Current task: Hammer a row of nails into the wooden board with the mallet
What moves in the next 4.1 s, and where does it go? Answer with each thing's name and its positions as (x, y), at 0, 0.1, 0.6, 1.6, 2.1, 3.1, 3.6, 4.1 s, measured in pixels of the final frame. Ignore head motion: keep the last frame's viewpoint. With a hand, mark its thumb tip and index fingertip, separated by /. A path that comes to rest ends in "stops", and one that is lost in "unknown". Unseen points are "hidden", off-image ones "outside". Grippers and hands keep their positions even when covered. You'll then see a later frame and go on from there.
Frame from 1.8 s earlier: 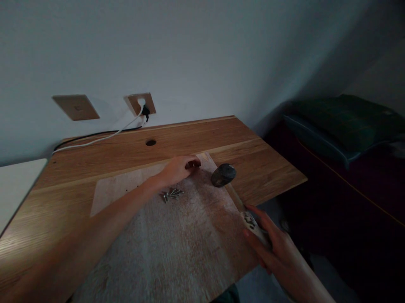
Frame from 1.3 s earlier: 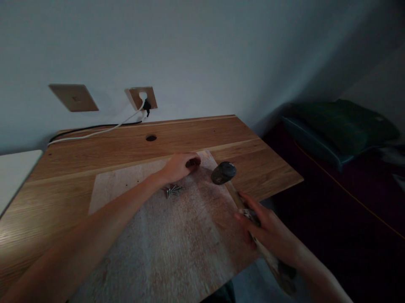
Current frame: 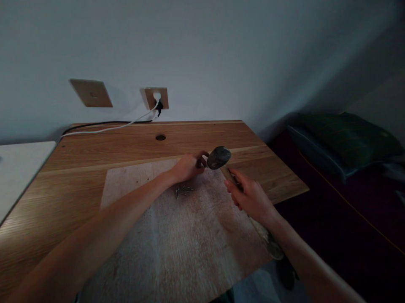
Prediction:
mallet with dark head and wooden handle: (234, 183) (232, 184) (232, 183) (242, 187) (241, 191) (241, 190) hidden hidden
small metal nail: hidden hidden hidden hidden (189, 185) (196, 165) stops
left hand: (203, 169)/(210, 159) (203, 170)/(209, 160) (203, 170)/(209, 161) (203, 170)/(209, 160) (188, 182)/(188, 179) (195, 166)/(198, 167) (194, 169)/(196, 171) (195, 169)/(197, 169)
right hand: (225, 180)/(221, 175) (225, 182)/(221, 176) (225, 181)/(221, 175) (232, 183)/(228, 179) (234, 189)/(229, 182) (234, 189)/(229, 181) unknown

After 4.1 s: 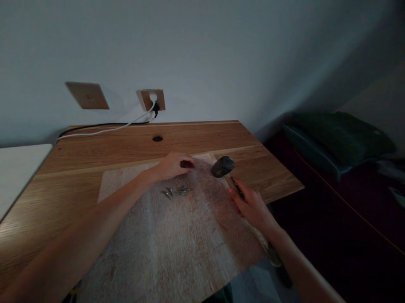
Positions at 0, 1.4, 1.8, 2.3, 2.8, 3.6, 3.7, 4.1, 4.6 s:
mallet with dark head and wooden handle: hidden (219, 184) (237, 194) (236, 198) (235, 198) (235, 197) (235, 196) (234, 196) (213, 185)
small metal nail: hidden hidden hidden (186, 189) (188, 172) (183, 169) stops
left hand: (192, 170)/(194, 170) (190, 171)/(195, 161) (190, 170)/(195, 162) (178, 188)/(180, 187) (183, 177)/(184, 177) (180, 172)/(180, 171) (179, 173)/(181, 172) (182, 174)/(183, 172) (184, 175)/(181, 172)

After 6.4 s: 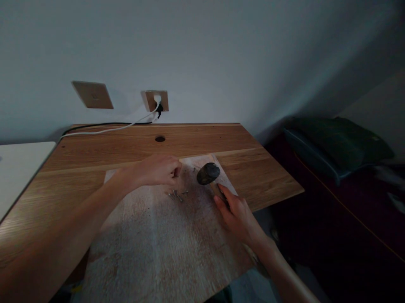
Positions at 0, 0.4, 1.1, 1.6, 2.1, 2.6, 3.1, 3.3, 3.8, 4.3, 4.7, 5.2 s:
mallet with dark head and wooden handle: (221, 196) (222, 196) (222, 196) (221, 196) (198, 189) (198, 189) (212, 198) stops
small metal nail: (177, 179) (177, 166) (177, 171) (177, 171) (173, 170) (172, 171) (174, 172) stops
small metal nail: hidden hidden hidden hidden hidden hidden (173, 191) (174, 191) (164, 177) (157, 175) (163, 175) (166, 176)
left hand: (172, 179)/(173, 179) (174, 171)/(178, 168) (175, 175)/(174, 174) (174, 175)/(176, 174) (169, 175)/(177, 172) (169, 175)/(178, 171) (166, 192)/(173, 194) (167, 191)/(173, 195) (159, 179)/(161, 180) (150, 175)/(154, 174) (156, 175)/(158, 176) (157, 177)/(159, 178)
right hand: (217, 196)/(211, 189) (217, 196)/(211, 189) (217, 196)/(212, 189) (216, 196)/(211, 189) (194, 189)/(189, 182) (193, 189)/(188, 180) (208, 200)/(202, 193) stops

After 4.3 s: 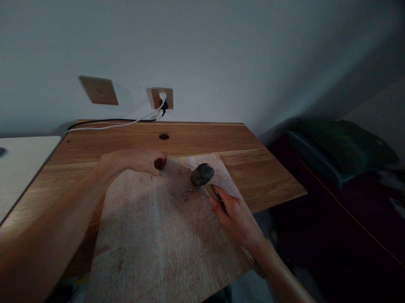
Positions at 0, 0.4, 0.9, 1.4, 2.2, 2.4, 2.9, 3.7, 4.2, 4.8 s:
mallet with dark head and wooden handle: (216, 197) (216, 197) (217, 197) (216, 197) (217, 198) (217, 197) (217, 197) (216, 197) (216, 197) (193, 187)
small metal nail: (161, 173) (167, 173) (170, 174) (172, 173) (170, 173) (171, 172) (170, 173) (172, 173) (170, 173) (170, 176)
left hand: (154, 172)/(158, 171) (160, 173)/(162, 173) (161, 174)/(164, 176) (168, 172)/(170, 175) (169, 176)/(174, 171) (171, 175)/(169, 171) (170, 174)/(169, 175) (171, 175)/(170, 173) (170, 174)/(166, 176) (170, 179)/(171, 168)
right hand: (212, 198)/(206, 190) (212, 198)/(207, 190) (212, 198)/(206, 190) (212, 198)/(206, 190) (212, 198)/(207, 190) (211, 198)/(207, 191) (211, 199)/(207, 191) (211, 199)/(207, 192) (211, 199)/(207, 192) (185, 186)/(182, 184)

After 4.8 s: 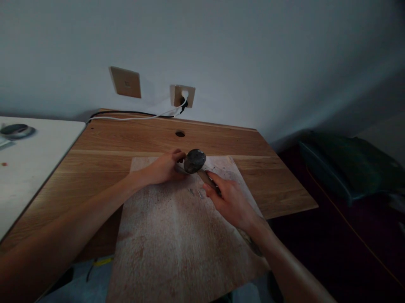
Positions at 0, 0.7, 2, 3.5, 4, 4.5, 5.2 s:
mallet with dark head and wooden handle: (212, 186) (233, 199) (233, 198) (234, 199) (234, 198) (212, 188) (223, 190)
small metal nail: (190, 191) (190, 191) (176, 171) stops
left hand: (186, 176)/(187, 165) (188, 176)/(188, 172) (174, 173)/(179, 174) (177, 172)/(179, 169) (176, 170)/(177, 171) stops
right hand: (205, 184)/(200, 181) (228, 199)/(223, 193) (229, 199)/(223, 192) (230, 200)/(224, 191) (229, 199)/(223, 192) (206, 187)/(200, 181) (215, 188)/(210, 182)

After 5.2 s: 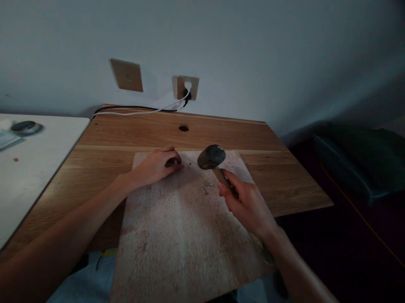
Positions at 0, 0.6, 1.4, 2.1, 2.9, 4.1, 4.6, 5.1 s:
mallet with dark head and wooden handle: (227, 185) (243, 194) stops
small metal nail: (205, 190) (205, 190) (205, 190) (198, 192) (199, 191) (202, 183) (176, 157) (173, 164)
left hand: (180, 166)/(179, 166) (180, 166)/(180, 168) (200, 189)/(203, 190) (195, 191)/(195, 193) (196, 190)/(197, 192) (195, 184)/(196, 188) (175, 158)/(176, 155) (172, 165)/(171, 165)
right hand: (219, 184)/(214, 177) (237, 195)/(232, 184) stops

